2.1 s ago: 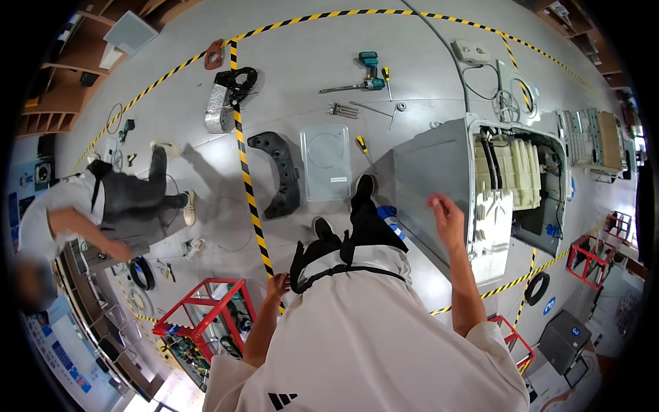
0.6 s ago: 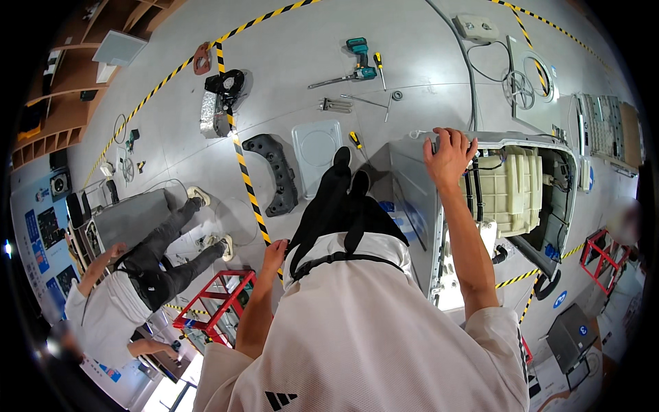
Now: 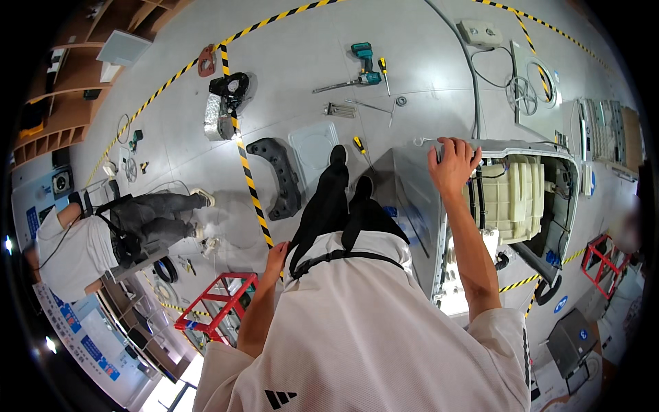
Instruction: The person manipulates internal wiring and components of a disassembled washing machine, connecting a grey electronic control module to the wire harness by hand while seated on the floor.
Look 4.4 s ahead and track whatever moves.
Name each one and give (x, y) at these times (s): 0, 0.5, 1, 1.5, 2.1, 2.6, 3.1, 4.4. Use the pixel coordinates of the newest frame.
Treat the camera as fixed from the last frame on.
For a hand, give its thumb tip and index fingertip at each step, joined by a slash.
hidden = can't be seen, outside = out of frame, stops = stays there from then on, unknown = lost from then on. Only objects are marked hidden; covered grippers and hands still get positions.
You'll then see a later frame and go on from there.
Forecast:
left hand: (286, 241)/(291, 244) (270, 209)/(277, 212) (236, 125)/(240, 132) (217, 62)/(217, 67) outside outside outside outside
right hand: (436, 148)/(443, 141) (435, 150)/(443, 141) (442, 177)/(464, 157) (430, 175)/(461, 188) (419, 159)/(442, 182) (331, 73)/(339, 89) outside/(338, 6) (353, 30)/(349, 32)

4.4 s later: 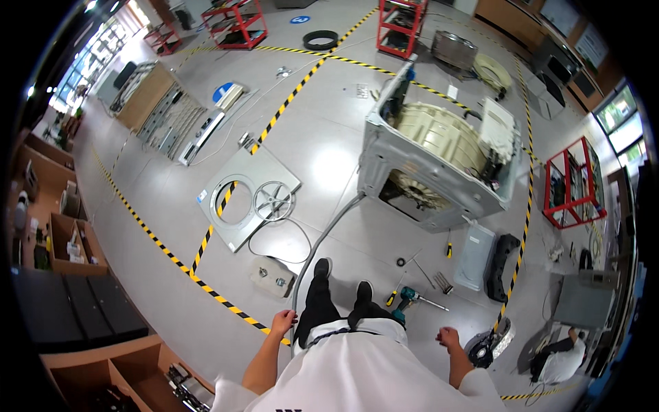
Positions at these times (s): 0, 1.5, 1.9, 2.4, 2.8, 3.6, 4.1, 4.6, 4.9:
left hand: (292, 311)/(295, 314) (262, 283)/(266, 288) (261, 286)/(265, 290) (263, 284)/(267, 288) (259, 283)/(263, 287) (253, 268)/(255, 273) (258, 273)/(260, 278) stops
right hand: (439, 329)/(439, 329) (390, 314)/(392, 313) (385, 320)/(387, 320) (385, 320)/(387, 320) (380, 323)/(381, 323) (361, 331)/(362, 331) (369, 327)/(369, 327) stops

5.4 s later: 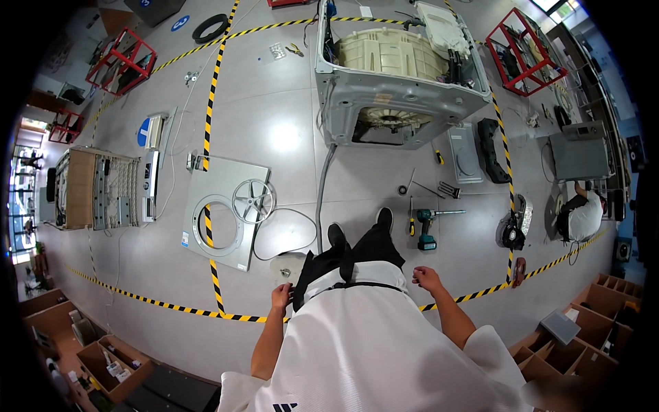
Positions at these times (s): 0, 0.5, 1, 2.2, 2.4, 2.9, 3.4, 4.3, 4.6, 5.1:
left hand: (288, 282)/(293, 284) (290, 281)/(293, 283) (290, 281)/(294, 283) (289, 280)/(291, 282) (288, 279)/(290, 281) (284, 282)/(287, 285) (284, 283)/(286, 285) (285, 270)/(287, 272) (297, 221)/(297, 221) (376, 102)/(379, 86)
right hand: (414, 271)/(413, 271) (415, 271)/(414, 270) (415, 269)/(415, 268) (411, 269)/(411, 267) (410, 269)/(409, 267) (406, 269)/(407, 269) (406, 269)/(407, 268) (412, 277)/(411, 276) (435, 268)/(435, 265) (480, 124)/(489, 114)

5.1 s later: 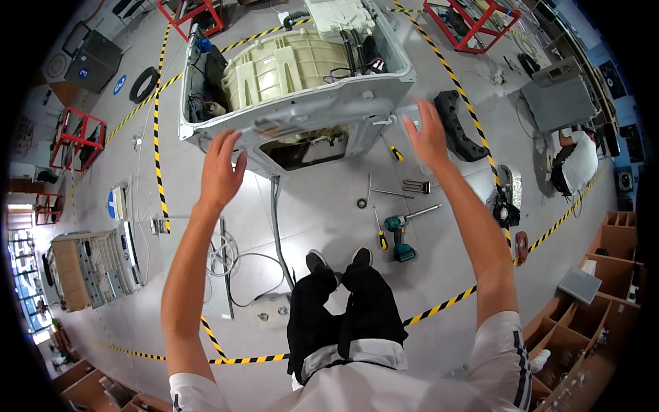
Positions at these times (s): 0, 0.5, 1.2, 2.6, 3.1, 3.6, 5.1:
purple and blue wire harness with connector: (334, 76) (334, 76) (334, 76) hidden (358, 79) (361, 80) (333, 88)
left hand: (243, 153)/(238, 133) (264, 116)/(249, 112) (264, 99)/(247, 120) (368, 69)/(373, 65) (369, 76)/(376, 75) (376, 79)/(375, 82) (347, 89)/(349, 87)
right hand: (406, 118)/(417, 99) (397, 102)/(395, 76) (403, 62)/(409, 52) (395, 54)/(404, 60) stops

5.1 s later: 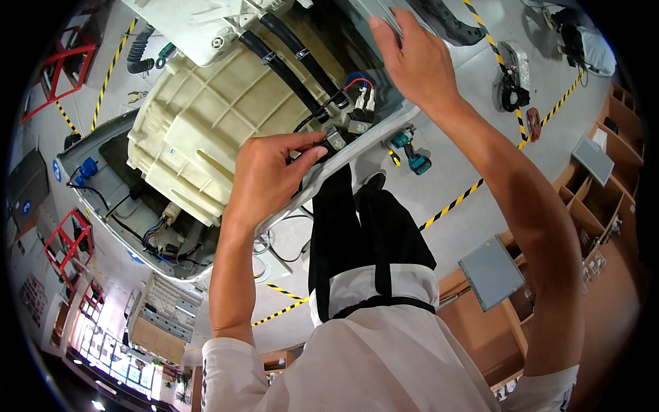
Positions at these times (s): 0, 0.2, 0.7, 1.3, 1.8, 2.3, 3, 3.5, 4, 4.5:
purple and blue wire harness with connector: (295, 157) (293, 158) (292, 174) hidden hidden hidden hidden (289, 163) stops
left hand: (318, 151)/(316, 135) (315, 150)/(316, 134) (287, 162)/(281, 139) (316, 160)/(307, 129) (327, 148)/(313, 121) (330, 147)/(319, 125) (363, 169)/(338, 138) (324, 191)/(279, 135) (308, 174)/(293, 142) (311, 176)/(281, 131)
right hand: (378, 26)/(392, 22) (379, 23)/(394, 22) (380, 22)/(396, 25) (377, 27)/(376, 26) (380, 31)/(374, 26) (384, 24)/(393, 32) (387, 30)/(396, 22) stops

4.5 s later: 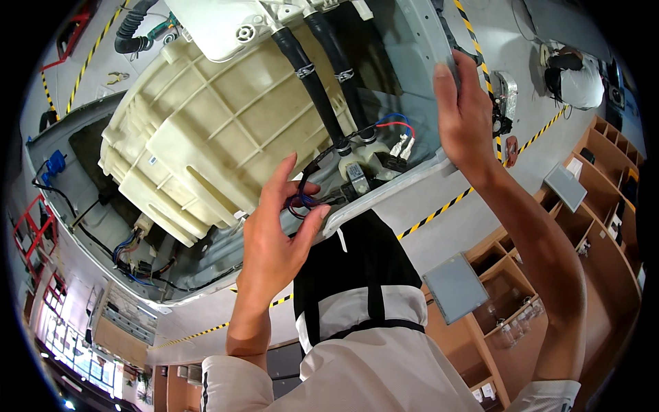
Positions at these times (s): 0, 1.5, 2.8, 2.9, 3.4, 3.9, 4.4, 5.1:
purple and blue wire harness with connector: (302, 201) (300, 192) (318, 196) (318, 197) (322, 196) (329, 197) (318, 198) (302, 200)
left hand: (321, 210)/(295, 157) (346, 215)/(338, 158) (360, 222)/(355, 157) (360, 222)/(355, 158) (358, 218)/(355, 159) (365, 220)/(358, 152) (337, 143)/(313, 109) (333, 95)/(335, 104)
right hand: (438, 70)/(445, 58) (440, 65)/(444, 66) (434, 69)/(438, 55) (434, 69)/(438, 55) (432, 70)/(440, 59) (425, 76)/(444, 56) stops

